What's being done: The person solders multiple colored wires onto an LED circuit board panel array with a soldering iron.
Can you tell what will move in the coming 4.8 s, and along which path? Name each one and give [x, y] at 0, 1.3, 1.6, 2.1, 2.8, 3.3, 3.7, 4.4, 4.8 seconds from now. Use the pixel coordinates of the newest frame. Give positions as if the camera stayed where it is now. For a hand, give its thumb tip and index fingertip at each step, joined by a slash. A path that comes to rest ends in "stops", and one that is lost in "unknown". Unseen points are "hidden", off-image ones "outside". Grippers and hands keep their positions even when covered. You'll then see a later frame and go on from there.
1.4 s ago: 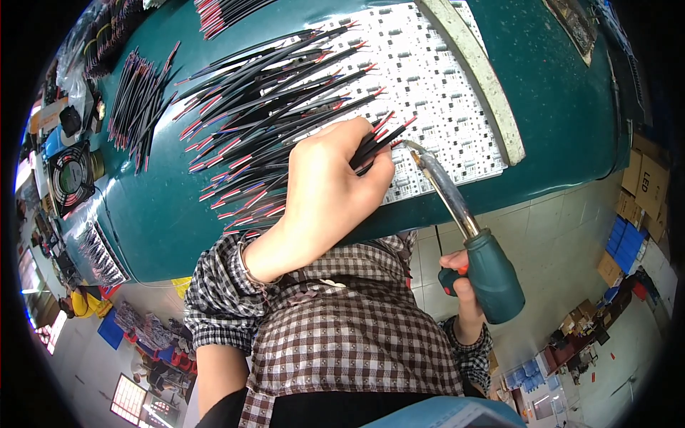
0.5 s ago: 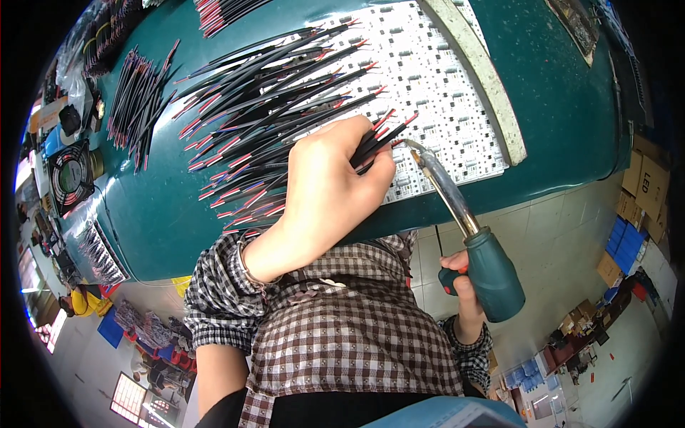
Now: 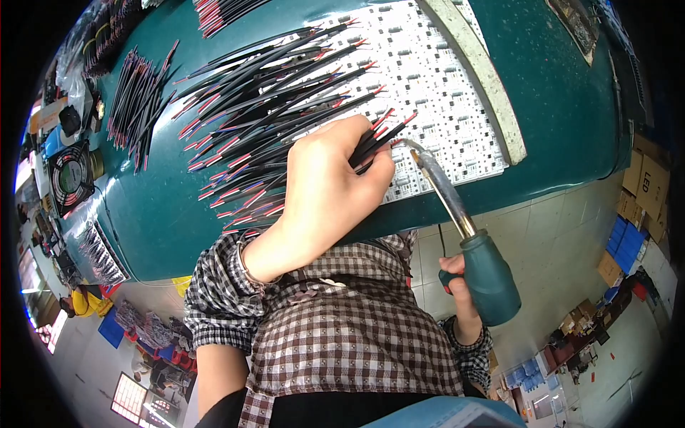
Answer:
green soldering gun: [476, 243] [480, 236] [478, 234] [474, 237] [511, 241] [504, 244] [484, 252] [473, 243] [470, 246]
small bunch of black wires with red tips: [369, 147] [376, 149] [374, 147] [372, 147] [299, 111] [362, 155] stops
left hand: [380, 153]/[365, 152] [384, 152]/[367, 152] [384, 153]/[365, 154] [384, 151]/[364, 152] [307, 130]/[318, 120] [374, 157]/[361, 154] [375, 158]/[358, 153] [378, 158]/[363, 152] [379, 160]/[364, 154]
right hand: [434, 280]/[450, 257] [441, 277]/[455, 249] [438, 276]/[452, 248] [433, 276]/[448, 255] [481, 278]/[486, 231] [482, 282]/[485, 233] [450, 288]/[462, 257] [437, 281]/[449, 257] [429, 282]/[446, 260]

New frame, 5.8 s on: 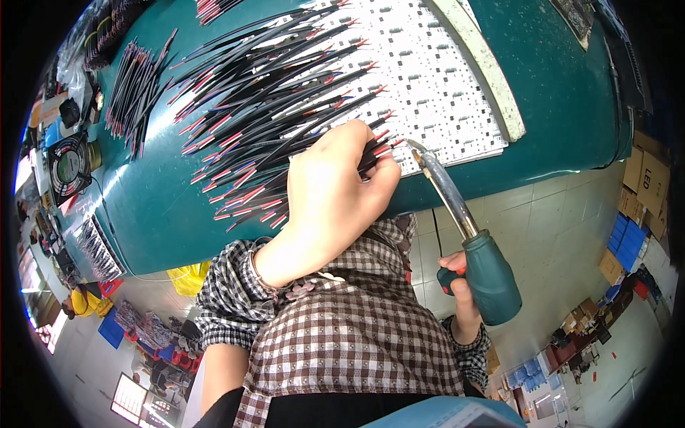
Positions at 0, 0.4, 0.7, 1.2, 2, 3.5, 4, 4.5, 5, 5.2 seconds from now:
green soldering gun: [478, 243] [475, 244] [481, 242] [481, 241] [473, 240] [498, 251] [491, 251] [474, 255] stops
small bunch of black wires with red tips: [371, 154] [372, 155] [367, 150] [378, 159] [379, 161] [359, 163] [358, 162] [366, 165] stops
right hand: [440, 281]/[450, 260] [434, 281]/[448, 261] [435, 282]/[450, 255] [439, 280]/[453, 252] [428, 279]/[449, 255] [472, 287]/[477, 237] [464, 286]/[472, 241] [438, 291]/[447, 266] [433, 288]/[445, 264] [433, 287]/[445, 264]

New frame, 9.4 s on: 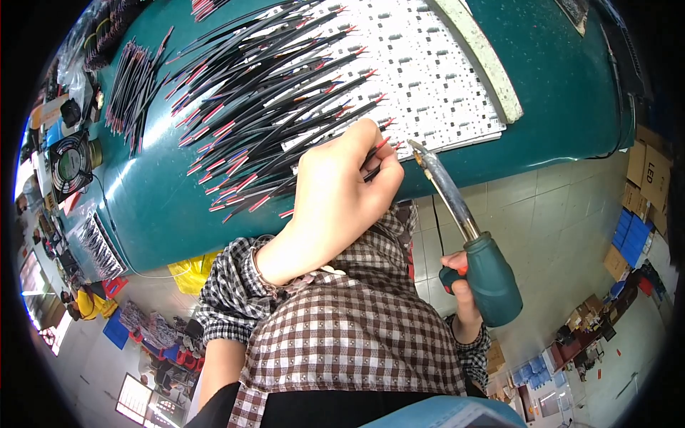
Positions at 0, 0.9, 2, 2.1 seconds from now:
green soldering gun: [479, 245] [477, 244] [592, 192] [598, 185]
small bunch of black wires with red tips: [372, 162] [374, 163] [210, 131] [190, 115]
left hand: [390, 157]/[377, 156] [387, 157]/[378, 159] [201, 140]/[217, 127] [188, 121]/[202, 111]
right hand: [442, 281]/[450, 260] [438, 283]/[449, 259] [599, 215]/[577, 172] [604, 207]/[582, 165]

